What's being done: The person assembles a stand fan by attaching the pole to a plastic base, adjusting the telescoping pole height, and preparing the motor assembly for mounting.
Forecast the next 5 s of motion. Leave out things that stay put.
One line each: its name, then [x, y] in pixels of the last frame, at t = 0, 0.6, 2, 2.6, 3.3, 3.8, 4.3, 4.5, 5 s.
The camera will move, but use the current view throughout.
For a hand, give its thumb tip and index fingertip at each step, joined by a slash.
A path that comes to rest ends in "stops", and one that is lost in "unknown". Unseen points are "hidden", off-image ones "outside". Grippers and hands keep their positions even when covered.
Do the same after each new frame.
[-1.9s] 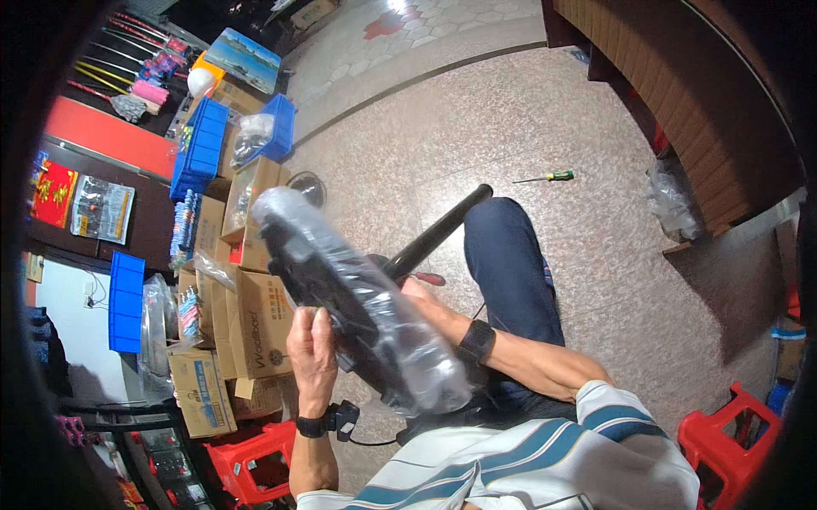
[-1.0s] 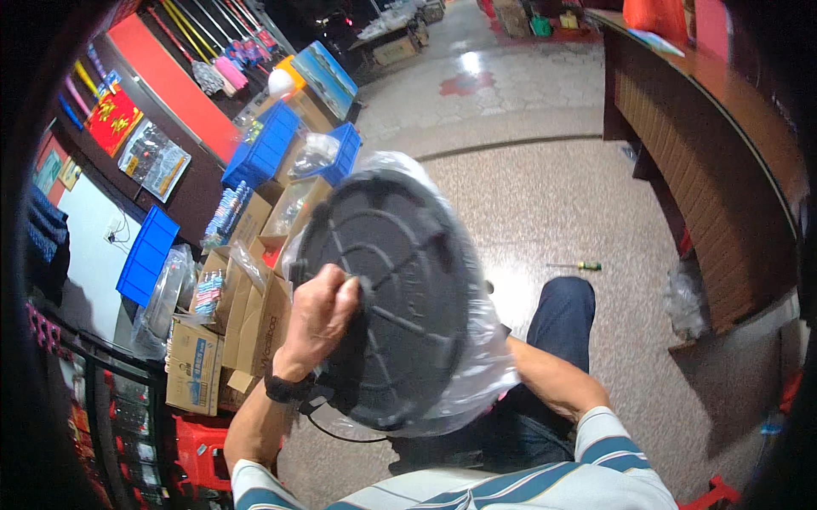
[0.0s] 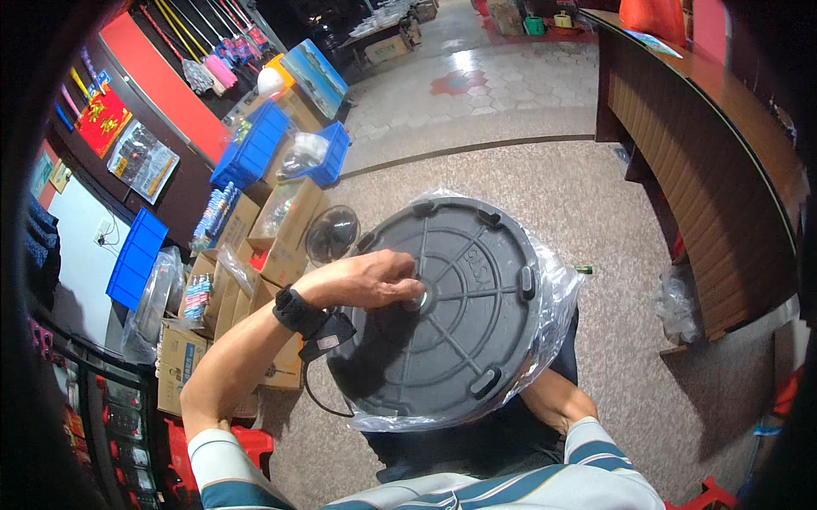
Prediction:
black fan pole with plastic-wrapped round base: [440, 306] [446, 281] [456, 289] [454, 304] [465, 316] [459, 323] [453, 317] [455, 315] [465, 307]
left hand: [415, 291]/[392, 288] [320, 279]/[328, 272] [331, 295]/[380, 279] [437, 286]/[429, 280] [473, 302]/[467, 292] [464, 305]/[460, 295] [464, 303]/[459, 294] [467, 300]/[461, 291] [480, 294]/[472, 288]
right hand: [500, 381]/[505, 369] [490, 358]/[496, 350] [458, 259]/[456, 266] [458, 293]/[447, 312] [457, 251]/[448, 261] [448, 262]/[447, 265] [441, 258]/[444, 268] [449, 256]/[453, 269] [467, 245]/[468, 254]

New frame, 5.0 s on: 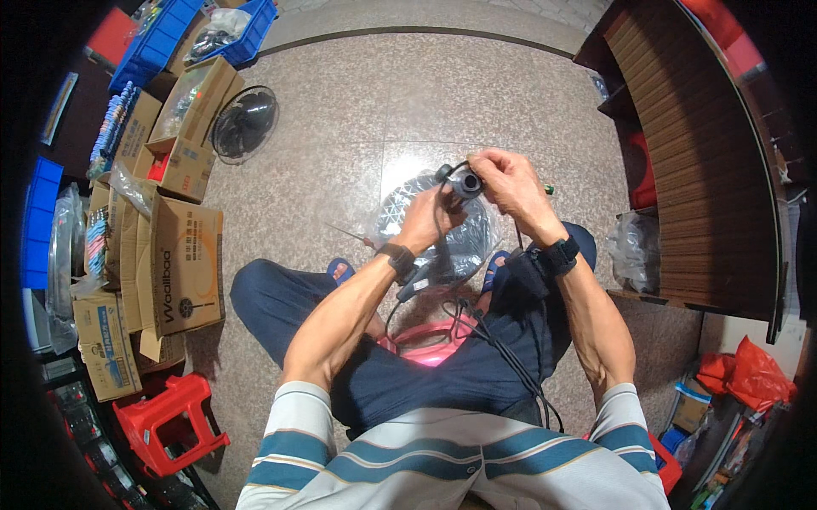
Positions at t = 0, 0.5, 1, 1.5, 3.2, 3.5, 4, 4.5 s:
black fan pole with plastic-wrapped round base: [444, 237] [450, 220] [436, 228] [430, 234] [435, 228] [436, 222] [442, 195] [476, 213]
left hand: [458, 218]/[447, 208] [470, 211]/[459, 198] [445, 215]/[438, 203] [410, 172]/[419, 186] [465, 376]/[450, 369] [458, 363]/[445, 358] [320, 229]/[320, 225] [346, 240]/[364, 241]
right hand: [470, 159]/[464, 170] [473, 160]/[471, 174] [456, 165]/[460, 182] [457, 153]/[454, 168] [421, 230]/[440, 212] [430, 218]/[440, 211] [488, 166]/[493, 157] [593, 155]/[584, 170]

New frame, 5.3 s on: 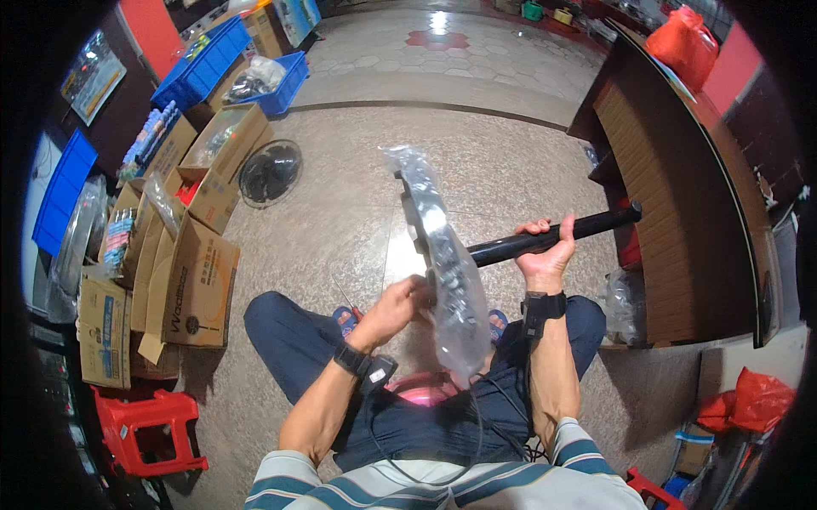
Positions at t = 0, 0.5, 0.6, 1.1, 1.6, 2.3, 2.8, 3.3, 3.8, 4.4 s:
black fan pole with plastic-wrapped round base: [462, 261] [440, 292] [441, 289] [430, 297] [442, 296] [444, 292] [428, 310] [428, 309] [419, 314] [421, 303]
left hand: [418, 292]/[429, 285] [418, 328]/[426, 308] [422, 327]/[428, 306] [412, 336]/[416, 314] [411, 329]/[416, 316] [409, 311]/[419, 312] [389, 313]/[401, 315] [387, 305]/[406, 315] [398, 310]/[408, 316] [387, 308]/[394, 310]
right hand: [571, 215]/[547, 222] [545, 208]/[527, 226] [544, 208]/[528, 225] [493, 227]/[485, 243] [484, 235]/[478, 252] [491, 235]/[486, 252] [477, 236]/[473, 254] [481, 236]/[476, 254] [478, 235]/[473, 251] [471, 234]/[469, 250]

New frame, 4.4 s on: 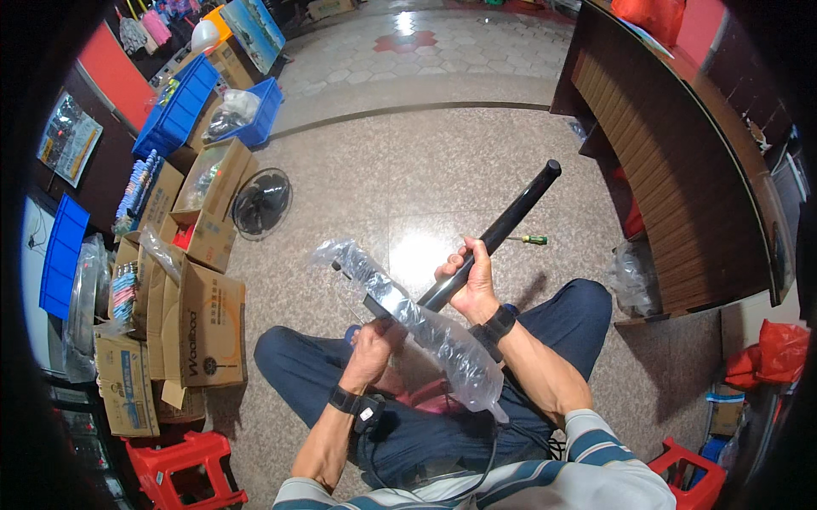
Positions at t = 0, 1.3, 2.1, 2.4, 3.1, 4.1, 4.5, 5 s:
black fan pole with plastic-wrapped round base: [421, 316] [419, 293] [424, 273] stops
left hand: [389, 325]/[397, 326] [388, 318]/[387, 304] [323, 302]/[332, 302] [308, 295]/[319, 301] [237, 284]/[261, 295] [226, 479]/[260, 487] outside [218, 371]/[243, 383]
right hand: [461, 237]/[461, 254] [463, 215]/[463, 231] [409, 260]/[416, 255] [403, 264]/[412, 255] [408, 266]/[418, 258] [406, 283]/[412, 278] [400, 291]/[403, 285] [396, 299]/[395, 296]

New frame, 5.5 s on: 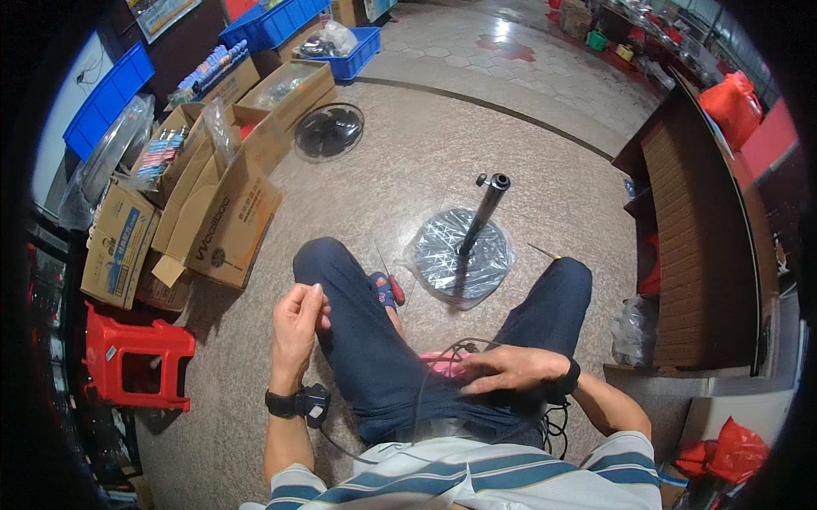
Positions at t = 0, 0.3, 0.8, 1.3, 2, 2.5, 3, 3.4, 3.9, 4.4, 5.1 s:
round fan grille with black blades: [328, 131] [328, 131] [328, 131] [328, 131] [328, 131] [328, 131] [328, 131] [328, 131] [328, 133] [325, 176] [314, 272]
left hand: [312, 286]/[320, 303] [300, 297]/[309, 312] [278, 323]/[283, 330] [288, 276]/[290, 283] [201, 231]/[199, 226] [203, 219]/[203, 213] [321, 176]/[325, 182] [320, 154]/[325, 165] [319, 157]/[322, 158] [311, 212]/[312, 210] [317, 316]/[316, 313]
right hand: [465, 390]/[455, 372] [521, 413]/[515, 411] [542, 339]/[536, 335] [474, 300]/[469, 305] [434, 278]/[436, 285] [425, 271]/[426, 279] [419, 248]/[421, 253] [404, 216]/[406, 224] [392, 194]/[395, 203] [421, 263]/[425, 269] [445, 281]/[447, 287]

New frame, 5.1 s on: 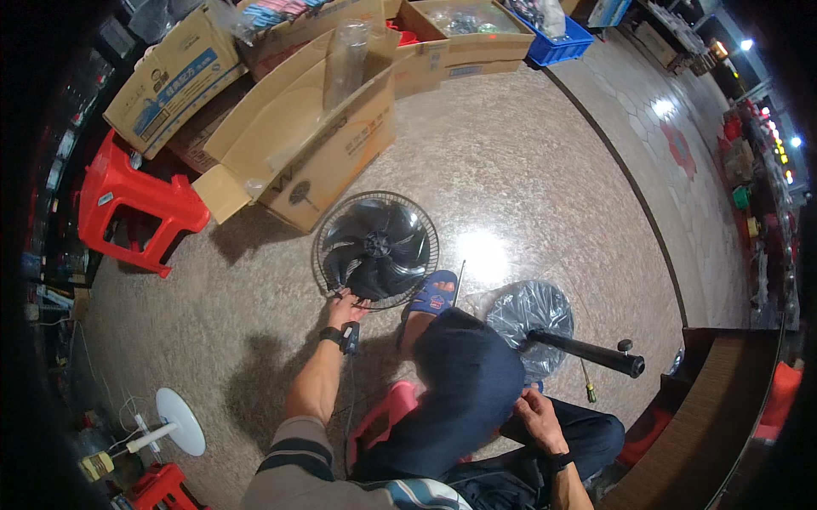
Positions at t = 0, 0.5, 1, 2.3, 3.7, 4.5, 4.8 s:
black fan pole with plastic-wrapped round base: [534, 331] [534, 331] [534, 331] [534, 331] [545, 350] [546, 361] [548, 359]
open Waalibao cardboard box: [313, 140] [313, 140] [303, 128] [263, 205] [361, 304] stops
left hand: [349, 295]/[349, 290] [331, 281]/[331, 281] [256, 175]/[246, 139] [239, 298]/[240, 295] [628, 359]/[629, 343] [626, 367]/[632, 361] [630, 377]/[636, 367]
right hand: [510, 397]/[506, 399] [502, 393]/[502, 395] [498, 387]/[498, 389] [511, 383]/[509, 387] [606, 365]/[617, 351] [607, 371]/[622, 354] [605, 370]/[624, 354]

